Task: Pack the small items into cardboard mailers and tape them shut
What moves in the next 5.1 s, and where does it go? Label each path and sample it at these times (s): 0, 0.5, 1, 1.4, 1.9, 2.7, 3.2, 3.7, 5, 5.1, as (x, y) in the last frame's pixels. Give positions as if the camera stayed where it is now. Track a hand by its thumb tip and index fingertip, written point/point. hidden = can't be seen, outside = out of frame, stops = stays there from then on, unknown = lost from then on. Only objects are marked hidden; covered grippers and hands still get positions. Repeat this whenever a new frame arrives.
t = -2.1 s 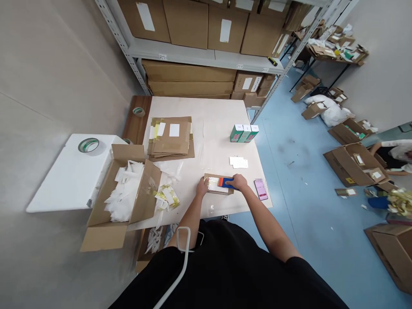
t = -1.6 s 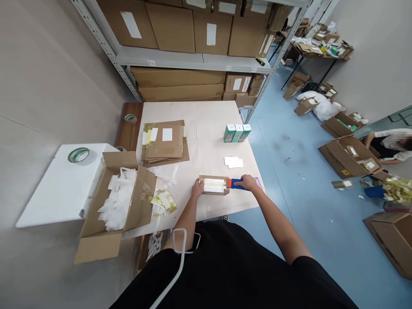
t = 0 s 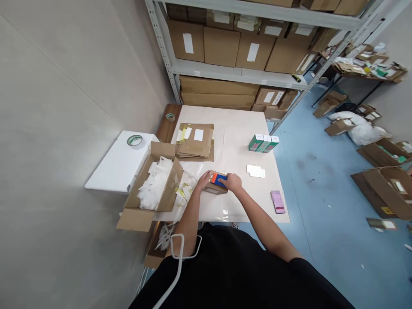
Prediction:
small cardboard mailer box: (216, 184) (225, 185) (227, 183) (226, 183) (224, 183) (226, 182) (232, 168) stops
orange and blue tape dispenser: (220, 180) (227, 179) (254, 184) (249, 186) (258, 194) stops
left hand: (209, 172)/(210, 171) (217, 175)/(217, 174) (218, 176)/(218, 174) (218, 175)/(218, 174) (216, 175)/(216, 174) (219, 172)/(220, 170) (220, 175)/(221, 172) (233, 174)/(232, 168) (229, 183)/(228, 176) (229, 183)/(228, 176)
right hand: (218, 179)/(226, 180) (225, 180)/(233, 176) (251, 184)/(258, 185) (250, 187)/(256, 186) (258, 199)/(259, 196) (236, 178)/(240, 173) (237, 184)/(242, 175) (255, 173)/(258, 167) (247, 169)/(260, 164) (247, 170)/(259, 164)

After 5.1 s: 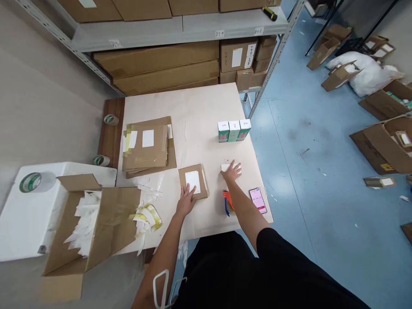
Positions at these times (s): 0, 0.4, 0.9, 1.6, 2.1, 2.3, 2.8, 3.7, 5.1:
adhesive shipping label: (228, 169) (228, 169) (232, 170) (234, 172) (235, 173) (237, 176) (228, 173) (246, 178) (201, 175)
left hand: (197, 197)/(196, 186) (195, 197)/(196, 186) (193, 199)/(195, 186) (210, 184)/(211, 177) (227, 174)/(226, 173) (227, 175)/(228, 175) (227, 184)/(231, 178) (229, 176)/(229, 173) (202, 185)/(199, 180)
right hand: (221, 170)/(235, 160) (231, 170)/(241, 166) (241, 170)/(239, 172) (243, 172)/(242, 173) (245, 176)/(244, 175) (247, 177)/(251, 170) (236, 179)/(232, 176) (256, 173)/(255, 172) (216, 188)/(216, 187)

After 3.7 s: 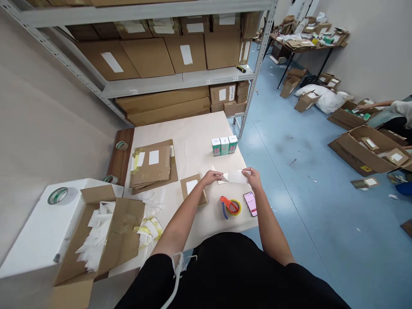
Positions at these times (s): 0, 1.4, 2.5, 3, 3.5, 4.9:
adhesive shipping label: (236, 177) (198, 175) (195, 191) (141, 220) outside outside
left hand: (223, 179)/(223, 177) (201, 180)/(198, 180) (198, 188)/(203, 188) (165, 212)/(168, 210) outside outside
right hand: (242, 172)/(242, 172) (212, 183)/(212, 184) (203, 189)/(204, 190) (168, 208)/(176, 208) (101, 276)/(116, 266) outside

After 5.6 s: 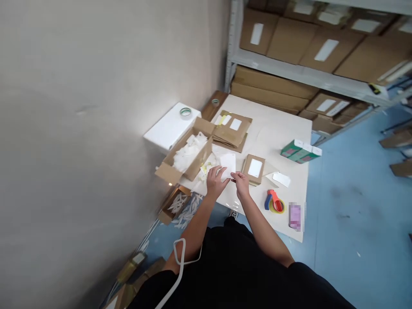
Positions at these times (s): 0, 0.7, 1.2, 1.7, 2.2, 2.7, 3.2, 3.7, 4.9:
small cardboard mailer box: (253, 169) (253, 169) (253, 169) (252, 167) (243, 167) (232, 170) (234, 168) (238, 170) outside
adhesive shipping label: (228, 165) (257, 164) (250, 165) (250, 167) (240, 168) hidden hidden hidden hidden
left hand: (228, 176)/(227, 170) (250, 168)/(245, 168) (244, 171)/(243, 170) (244, 171)/(244, 165) (238, 176)/(236, 168) (223, 167)/(223, 166) unknown
right hand: (231, 172)/(232, 175) (259, 168)/(257, 171) (252, 173)/(255, 170) (253, 175)/(258, 174) (245, 178)/(249, 177) (228, 183)/(233, 176) (236, 180)/(238, 176) (244, 185)/(243, 175) outside

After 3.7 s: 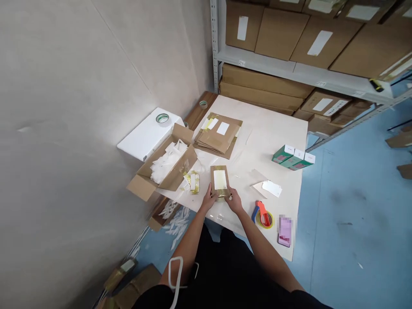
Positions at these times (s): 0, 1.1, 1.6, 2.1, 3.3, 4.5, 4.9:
small cardboard mailer box: (220, 182) outside outside outside hidden hidden hidden
left hand: (219, 193)/(210, 182) outside outside outside (157, 228)/(152, 219) (243, 178)/(247, 171) (238, 185)/(241, 179)
right hand: (226, 198)/(225, 187) outside outside outside (184, 220)/(182, 206) (257, 203)/(262, 200) (254, 211)/(257, 212)

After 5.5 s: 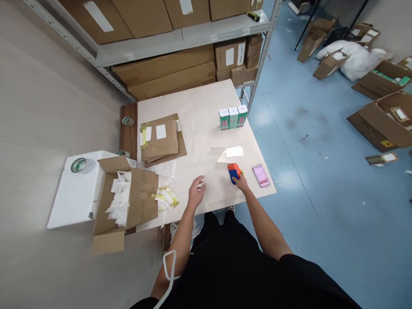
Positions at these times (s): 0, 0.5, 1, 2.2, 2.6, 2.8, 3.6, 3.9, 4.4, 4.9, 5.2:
orange and blue tape dispenser: (235, 173) (201, 177) (157, 190) (82, 193) (82, 204) (77, 209) (71, 204) stops
green and white product box: (224, 119) (224, 119) (224, 119) (224, 119) (224, 119) (224, 119) (224, 119) (224, 119) (222, 119) (219, 124) (220, 129)
left hand: (205, 183)/(205, 177) (182, 166)/(184, 160) (134, 176)/(141, 178) outside outside outside (149, 162)/(152, 155) (175, 154)/(178, 147) (221, 123)/(221, 117) (219, 131)/(219, 121) (217, 133)/(217, 125)
right hand: (232, 176)/(234, 176) (202, 184)/(201, 174) (161, 198)/(164, 189) (75, 208)/(79, 201) (71, 217)/(66, 211) (65, 216)/(56, 210) (184, 165)/(186, 157) (207, 150)/(210, 141) (226, 127)/(229, 118) (224, 129)/(223, 120) (222, 134)/(221, 125)

